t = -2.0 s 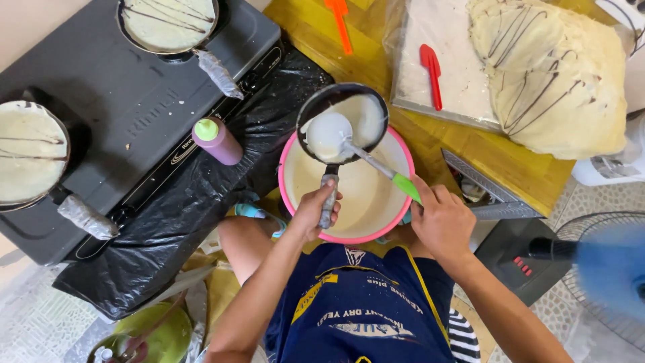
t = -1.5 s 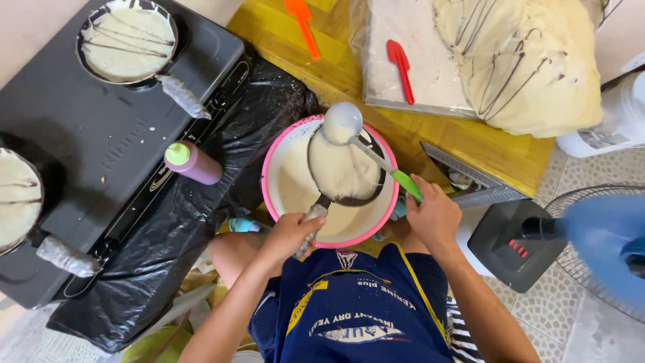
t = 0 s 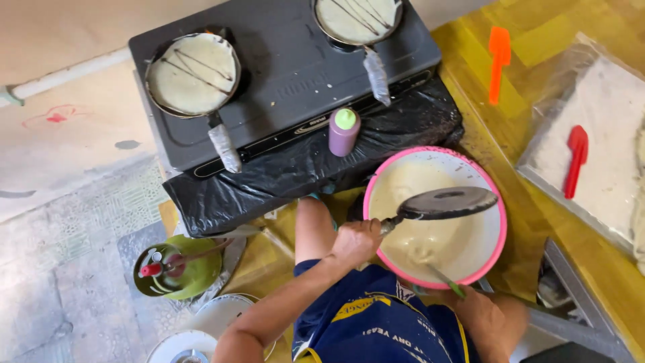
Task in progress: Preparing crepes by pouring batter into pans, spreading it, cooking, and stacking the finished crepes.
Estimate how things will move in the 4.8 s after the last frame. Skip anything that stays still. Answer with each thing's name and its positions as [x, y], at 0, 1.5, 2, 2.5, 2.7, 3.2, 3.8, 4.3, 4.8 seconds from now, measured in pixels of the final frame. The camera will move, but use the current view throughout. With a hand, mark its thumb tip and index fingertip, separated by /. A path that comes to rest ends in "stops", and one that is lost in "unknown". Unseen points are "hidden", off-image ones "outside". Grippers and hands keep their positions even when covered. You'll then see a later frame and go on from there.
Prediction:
small black frying pan with wrapped handle: [446, 203] [195, 76] [199, 78] [203, 79] stops
small black frying pan with wrapped handle: [192, 76] [527, 156] outside outside [590, 76] [294, 129] [419, 207] [480, 240] [306, 120]
ladle with green handle: [440, 275] [459, 284] stops
purple squeeze bottle with green cap: [344, 133] [344, 133] [344, 133] [344, 133] [344, 133] [344, 133] [482, 264] [557, 312] [411, 154]
left hand: [376, 228]/[372, 235] [213, 130]/[221, 138] unknown
right hand: [435, 289]/[448, 291] [567, 263]/[533, 232] outside outside [593, 176]/[558, 179] [351, 162]/[374, 139] [448, 265]/[465, 235] [515, 300]/[537, 279] [396, 159]/[424, 135]

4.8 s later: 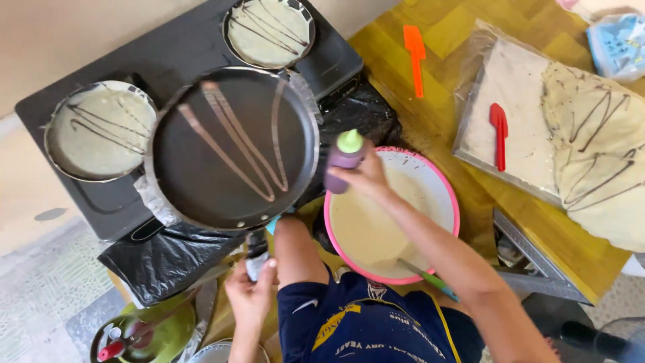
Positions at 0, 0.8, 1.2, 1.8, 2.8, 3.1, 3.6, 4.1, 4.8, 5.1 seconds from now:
small black frying pan with wrapped handle: [234, 149] [375, 205] [388, 200] [376, 174] [417, 193] [427, 207] [430, 198] [423, 210] [401, 196] [377, 198]
ladle with green handle: [419, 272] [424, 252] [462, 250] [444, 204] [452, 205] [455, 211] [469, 202] [434, 253] [427, 272] [427, 272]
purple squeeze bottle with green cap: [344, 163] [286, 159] stops
left hand: [273, 262]/[270, 269] [341, 258]/[325, 261] [342, 244]/[323, 247] [345, 221]/[339, 236] [382, 219]/[375, 235] [384, 244]/[371, 254] [377, 254]/[373, 263] [344, 248]/[342, 244] [349, 243]/[338, 245] [355, 254]/[343, 261]
right hand: [330, 172]/[353, 142] [448, 264]/[446, 262] [512, 283]/[505, 267] [489, 254]/[483, 231] [487, 259]/[490, 235] [483, 263]/[489, 241] [495, 258]/[504, 238] [464, 282]/[460, 265] [439, 249]/[440, 235] [329, 116]/[335, 104]

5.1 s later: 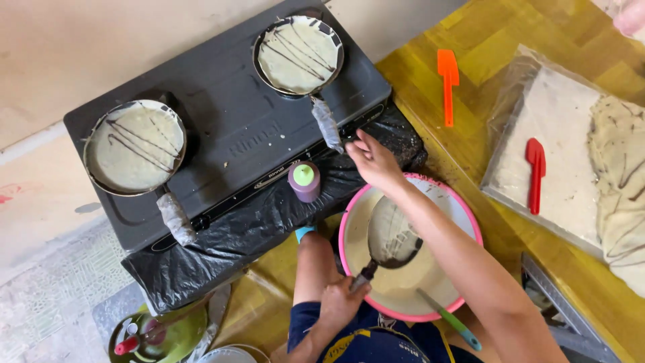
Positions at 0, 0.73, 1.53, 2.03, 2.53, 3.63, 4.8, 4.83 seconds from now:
small black frying pan with wrapped handle: [395, 230] [301, 54] [301, 62] stops
small black frying pan with wrapped handle: [297, 55] [523, 113] outside [630, 103] [254, 194] [455, 268] [390, 228] [392, 230]
ladle with green handle: [439, 310] [439, 310] [439, 310] [439, 310] [439, 310] [439, 310] [442, 296] [445, 295]
purple squeeze bottle with green cap: [304, 183] [304, 183] [304, 183] [304, 183] hidden [534, 344] [310, 180] [310, 180]
left hand: [367, 285]/[355, 290] [327, 105]/[330, 118] [348, 205]/[371, 221] [438, 244]/[431, 229] [278, 310]/[273, 306] [403, 322]/[391, 333] [345, 291]/[330, 283] [348, 290]/[332, 284]
right hand: [351, 148]/[358, 134] [557, 224]/[529, 201] outside [602, 213]/[597, 214] [319, 208]/[344, 182] [495, 340]/[516, 303] [462, 310]/[463, 310] [465, 307]/[465, 306]

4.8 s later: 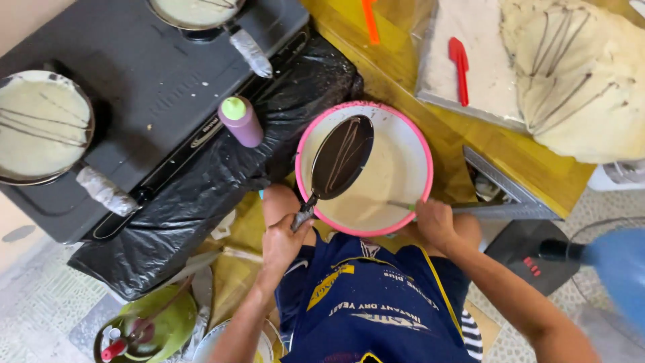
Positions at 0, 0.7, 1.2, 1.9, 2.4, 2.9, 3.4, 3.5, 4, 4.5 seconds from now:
small black frying pan with wrapped handle: [342, 157] [353, 143] [335, 129] [390, 145] [406, 152] [406, 157] [388, 168] [372, 172] [360, 155] [327, 116]
ladle with green handle: [403, 206] [418, 170] [411, 129] [420, 148] [451, 151] [444, 151] [408, 216] [401, 217] hidden hidden
left hand: [312, 222]/[296, 221] [320, 193]/[308, 203] [310, 182]/[311, 198] [356, 178]/[352, 193] [355, 212]/[347, 220] [353, 213]/[348, 222] [317, 209]/[313, 205] [316, 213]/[315, 210] [324, 211]/[317, 213] [292, 192]/[291, 188]
right hand: [424, 212]/[423, 212] [462, 198]/[463, 181] [453, 167]/[448, 145] [453, 189]/[457, 169] [474, 198]/[484, 177] [466, 196]/[477, 178] [427, 231]/[424, 225] [416, 234]/[415, 223] [361, 215]/[363, 201] [66, 170]/[80, 180]

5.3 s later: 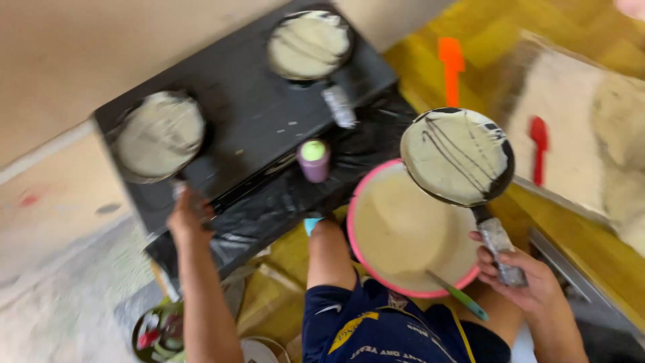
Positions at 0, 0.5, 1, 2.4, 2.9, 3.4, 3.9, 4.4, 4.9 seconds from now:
small black frying pan with wrapped handle: [458, 156] outside outside [417, 238] [453, 238] [221, 187] [360, 213] [405, 214] [408, 202]
ladle with green handle: [448, 288] [448, 288] [448, 288] [448, 288] [448, 288] [442, 286] [436, 284] [506, 277] [472, 244]
purple squeeze bottle with green cap: [313, 161] [313, 161] [313, 161] [473, 266] [530, 324] [339, 176] [311, 165] stops
right hand: [504, 259]/[475, 237] outside outside [452, 278]/[465, 248] [494, 314]/[520, 292] [328, 189]/[350, 155] [448, 289]/[452, 284] [547, 303]/[547, 300] [514, 286]/[513, 265]

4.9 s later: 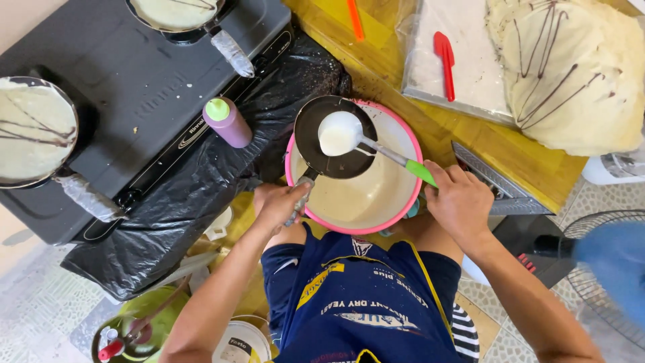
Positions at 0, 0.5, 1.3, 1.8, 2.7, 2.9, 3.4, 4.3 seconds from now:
small black frying pan with wrapped handle: [335, 137] [320, 127] [382, 154] [392, 145] [359, 151] [376, 159] [364, 159] [247, 2]
small black frying pan with wrapped handle: [176, 8] [176, 8] [176, 8] [176, 8] [176, 8] [176, 8] [176, 8] outside
ladle with green handle: [385, 152] [383, 121] [406, 154] [419, 162] [429, 163] [412, 193] [393, 212] [397, 216]
left hand: [308, 186]/[306, 200] [306, 193]/[318, 205] [351, 191]/[343, 203] [353, 206]/[348, 218] [322, 211]/[309, 208] [308, 207]/[304, 198] [302, 207]/[304, 201] [268, 81]/[276, 93]
right hand: [434, 186]/[430, 166] [431, 160]/[423, 140] [435, 193]/[440, 173] [454, 204]/[460, 182] [448, 203]/[456, 190] [434, 214]/[437, 202] [397, 223]/[404, 219] outside/[260, 4]

